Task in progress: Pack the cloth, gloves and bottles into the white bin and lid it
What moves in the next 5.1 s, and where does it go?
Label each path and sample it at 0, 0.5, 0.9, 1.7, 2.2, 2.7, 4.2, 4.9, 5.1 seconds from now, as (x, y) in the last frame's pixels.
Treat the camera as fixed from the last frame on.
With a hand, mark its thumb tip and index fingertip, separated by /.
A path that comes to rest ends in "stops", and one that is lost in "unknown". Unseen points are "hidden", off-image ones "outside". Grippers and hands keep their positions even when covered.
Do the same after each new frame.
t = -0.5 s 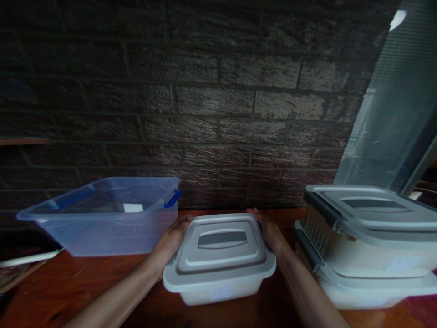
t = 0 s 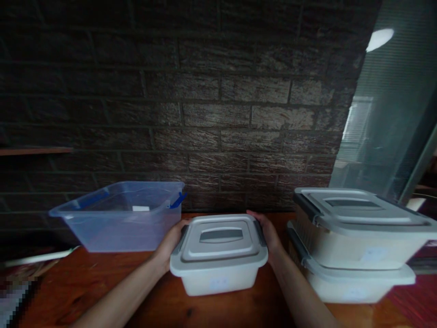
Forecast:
white plastic bin with grey lid: (219, 255) (220, 256) (219, 257) (225, 185) (345, 150) (361, 174) (350, 185) (340, 184) (341, 185)
left hand: (196, 222)/(200, 225) (181, 253)/(184, 236) (198, 264)/(186, 231) (185, 173)/(185, 153) (381, 131)/(348, 124) (402, 170)/(361, 150) (352, 192)/(318, 152) (356, 216)/(322, 178) (360, 216)/(324, 179)
right hand: (254, 213)/(246, 216) (261, 240)/(259, 226) (251, 250)/(259, 224) (289, 176)/(276, 152) outside/(436, 117) outside outside/(420, 158) (413, 214)/(372, 191) (414, 214)/(373, 191)

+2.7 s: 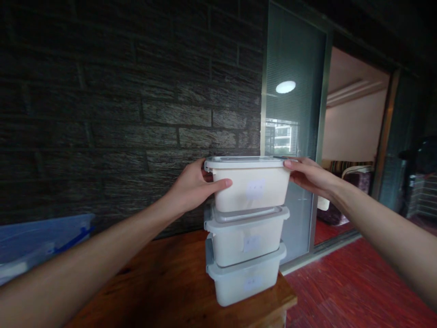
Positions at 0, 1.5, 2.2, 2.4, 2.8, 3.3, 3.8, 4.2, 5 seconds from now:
white plastic bin with grey lid: (249, 184) (247, 193) (246, 193) (247, 193) (247, 193) (245, 192) (247, 191) (247, 192) (250, 189)
left hand: (235, 181)/(227, 167) (222, 201)/(209, 170) (230, 219)/(223, 191) (231, 219)/(224, 191) (230, 220)/(223, 191) (230, 219)/(222, 191) (230, 219)/(223, 190) (230, 218)/(223, 192) (206, 281)/(196, 245)
right hand: (284, 163)/(274, 164) (283, 173)/(273, 169) (276, 209)/(262, 196) (276, 209)/(262, 195) (275, 209)/(262, 194) (275, 209)/(262, 193) (276, 209)/(262, 195) (276, 208)/(264, 194) (294, 246)/(282, 222)

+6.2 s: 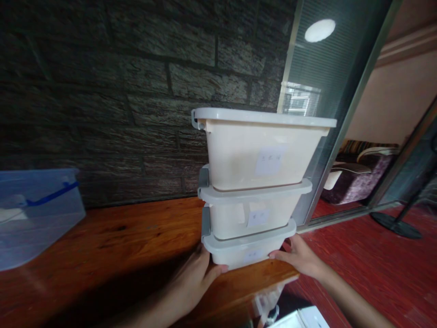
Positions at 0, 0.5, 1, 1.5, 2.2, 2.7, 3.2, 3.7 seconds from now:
white plastic bin with grey lid: (262, 150) (252, 147) (248, 143) (246, 141) (246, 139) stops
white plastic bin with grey lid: (253, 210) (251, 201) (246, 193) (242, 185) (238, 179) (238, 176) (237, 175) (236, 173)
white plastic bin with grey lid: (249, 250) (246, 237) (243, 227) (240, 219) (237, 210) (236, 207) (236, 203) (235, 201)
left hand: (224, 264)/(222, 241) (224, 252)/(223, 237) (223, 241)/(222, 229) (221, 231)/(220, 222) (221, 222)/(220, 209) (221, 217)/(220, 205) (220, 214)/(220, 202) (220, 212)/(220, 205)
right hand: (272, 255)/(269, 238) (268, 245)/(265, 230) (263, 235)/(261, 221) (258, 226)/(257, 214) (254, 217)/(254, 206) (253, 214)/(253, 202) (252, 211)/(251, 200) (251, 208)/(250, 199)

